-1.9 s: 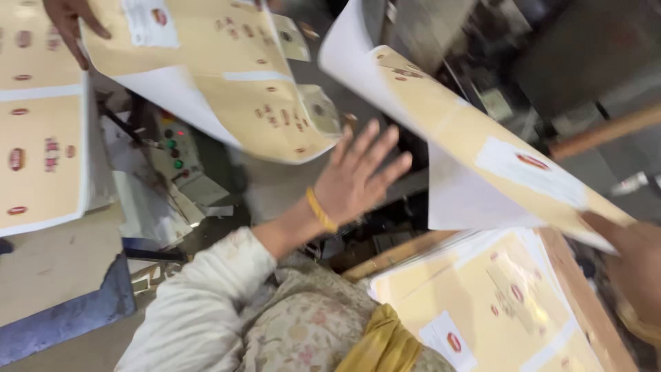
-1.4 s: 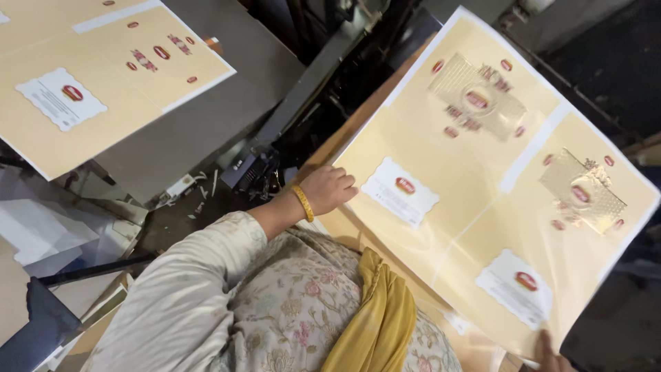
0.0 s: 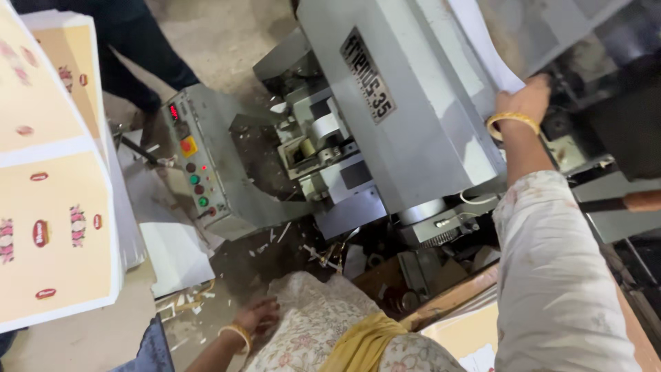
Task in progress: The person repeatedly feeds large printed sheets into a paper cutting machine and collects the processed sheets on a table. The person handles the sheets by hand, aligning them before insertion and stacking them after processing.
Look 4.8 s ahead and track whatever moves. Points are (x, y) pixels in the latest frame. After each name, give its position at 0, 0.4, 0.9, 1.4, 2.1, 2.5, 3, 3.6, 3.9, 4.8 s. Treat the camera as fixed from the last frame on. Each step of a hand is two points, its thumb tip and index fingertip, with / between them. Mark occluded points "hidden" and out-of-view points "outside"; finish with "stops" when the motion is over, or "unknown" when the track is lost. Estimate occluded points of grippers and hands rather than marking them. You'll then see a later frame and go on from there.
cream printed sheet: (483, 41) (419, 77) (467, 245) outside outside outside outside outside outside outside
left hand: (276, 300)/(278, 293) (263, 301)/(265, 289) (361, 256)/(379, 234) (398, 355)/(409, 350) outside outside outside outside outside outside
right hand: (504, 94)/(529, 81) (463, 130)/(480, 125) outside/(584, 356) outside outside outside outside outside outside outside

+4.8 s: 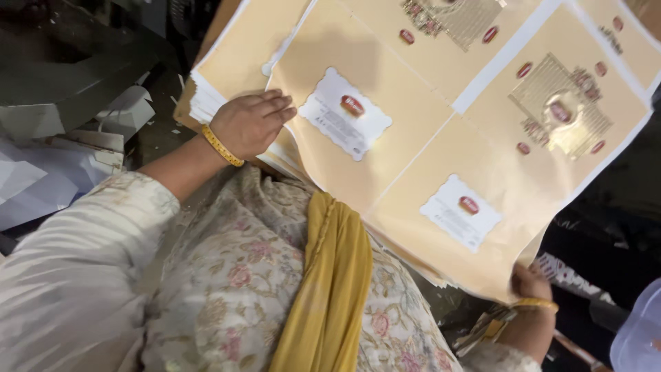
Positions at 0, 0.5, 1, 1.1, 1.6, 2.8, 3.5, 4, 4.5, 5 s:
cream printed sheet: (454, 114) (425, 90) (293, 8) (293, 8) (293, 8) hidden hidden hidden hidden hidden
cream printed sheet: hidden hidden hidden hidden outside (430, 70) (360, 44) stops
left hand: (280, 120)/(290, 107) (255, 95)/(267, 81) (299, 124)/(311, 95) (285, 113)/(295, 83) (181, 115)/(180, 106) (275, 95)/(288, 88) (285, 124)/(298, 87) (203, 126)/(198, 109) (188, 104)/(182, 90) outside
right hand: (518, 263)/(521, 253) (486, 256)/(500, 260) outside outside outside (475, 225)/(472, 202) (466, 172)/(512, 155) outside outside outside

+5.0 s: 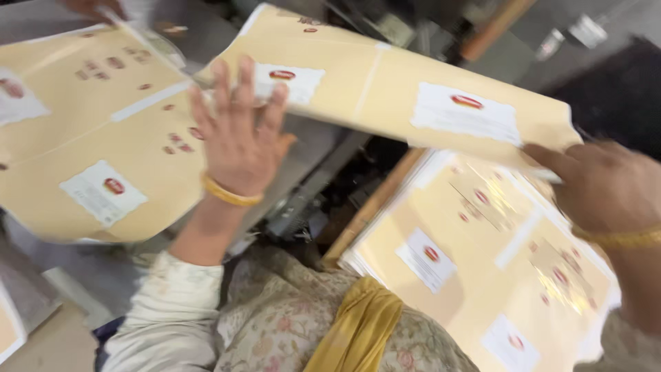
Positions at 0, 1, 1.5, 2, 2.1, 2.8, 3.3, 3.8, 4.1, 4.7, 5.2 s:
cream printed sheet: (382, 88) (480, 256) (421, 214) (421, 214) (421, 214) (421, 214) hidden hidden hidden hidden hidden
cream printed sheet: (103, 129) hidden hidden outside outside (332, 144) (575, 288) (528, 286) (371, 147) stops
cream printed sheet: hidden hidden (27, 338) (27, 338) (27, 338) (27, 338) (27, 338) (121, 220) (183, 142) outside outside
left hand: (293, 132)/(283, 91) (359, 280)/(369, 246) (302, 261)/(300, 239) (272, 288)/(268, 277) (272, 287)/(268, 277) (294, 150)/(278, 120) (354, 244)/(364, 238) (355, 277)/(359, 251) (365, 261)/(368, 244) (266, 248)/(267, 240) (273, 192)/(270, 168)
right hand: (552, 176)/(530, 149) outside (403, 156)/(398, 127) outside outside (542, 206)/(504, 168) outside outside/(519, 361) (483, 257)/(489, 228) outside (344, 14)/(340, 1)

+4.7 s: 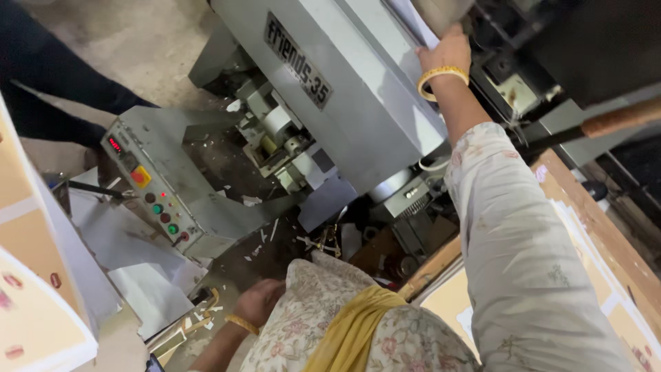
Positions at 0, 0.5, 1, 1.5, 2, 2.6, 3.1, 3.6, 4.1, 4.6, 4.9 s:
cream printed sheet: (415, 21) (339, 47) outside (520, 371) (450, 301) (450, 301) (450, 301) (450, 301) hidden hidden hidden
cream printed sheet: (31, 310) (31, 310) (31, 310) (31, 310) (213, 175) (409, 30) (351, 65) (499, 259) (538, 363) (530, 359) (443, 302)
cream printed sheet: hidden hidden hidden hidden hidden (39, 307) (39, 307) (39, 307) (39, 307) (194, 200) (280, 140)
left hand: (281, 296)/(284, 287) (307, 254)/(311, 230) (394, 268)/(403, 261) (361, 322)/(377, 309) (366, 338)/(372, 312) (267, 305)/(268, 294) (285, 278)/(286, 268) (353, 210)/(363, 183) (383, 295)/(385, 292) (364, 313)/(367, 309) (361, 313)/(370, 311)
right hand: (417, 52)/(447, 33) (435, 86)/(432, 70) outside outside (490, 364)/(493, 326) (417, 49)/(437, 31) (393, 72)/(400, 59) outside/(647, 348) outside outside (503, 346)/(509, 315)

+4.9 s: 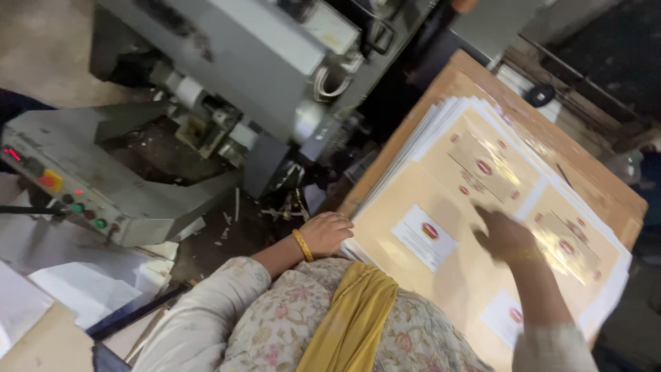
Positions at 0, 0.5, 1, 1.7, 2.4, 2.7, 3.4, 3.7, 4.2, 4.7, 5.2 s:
cream printed sheet: (206, 74) outside outside (521, 174) (480, 252) stops
left hand: (338, 239)/(346, 235) (258, 230)/(262, 224) (257, 211)/(260, 201) (351, 169)/(359, 166) (334, 240)/(344, 217) (322, 251)/(329, 224) (202, 271)/(198, 272) (238, 242)/(236, 233) (205, 287)/(204, 276) (230, 266)/(230, 254) (213, 282)/(209, 283)
right hand: (476, 234)/(477, 207) outside (343, 9)/outside (573, 337)/(567, 305) (495, 367)/(513, 360) (442, 262)/(451, 241) (374, 257)/(377, 239) (372, 246)/(377, 227) outside/(548, 369) (360, 289)/(363, 267) (352, 261)/(353, 233)

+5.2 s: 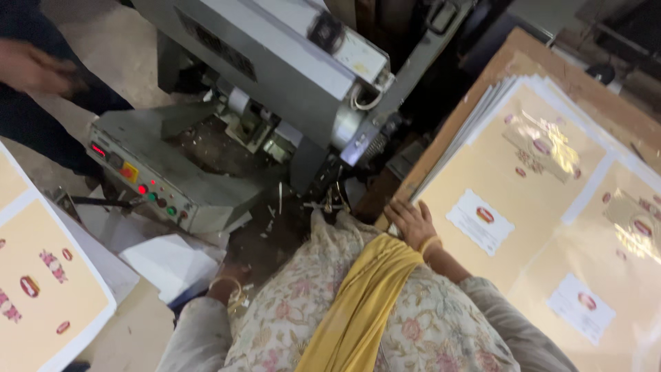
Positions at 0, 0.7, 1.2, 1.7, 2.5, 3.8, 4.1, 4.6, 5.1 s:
cream printed sheet: (194, 71) (194, 71) (194, 71) (194, 71) outside (488, 195) stops
left hand: (254, 269)/(251, 271) (268, 244)/(264, 239) (270, 241)/(267, 238) (266, 248)/(263, 245) (259, 159)/(251, 138) (368, 220)/(377, 202) (367, 219)/(379, 201) (366, 213)/(385, 200) (383, 202)/(395, 183)
right hand: (388, 236)/(387, 208) (386, 229)/(386, 208) (387, 202)/(383, 186) outside outside (541, 327)/(572, 313) (480, 279)/(500, 272) (473, 258)/(486, 263) (523, 91)/(543, 87)

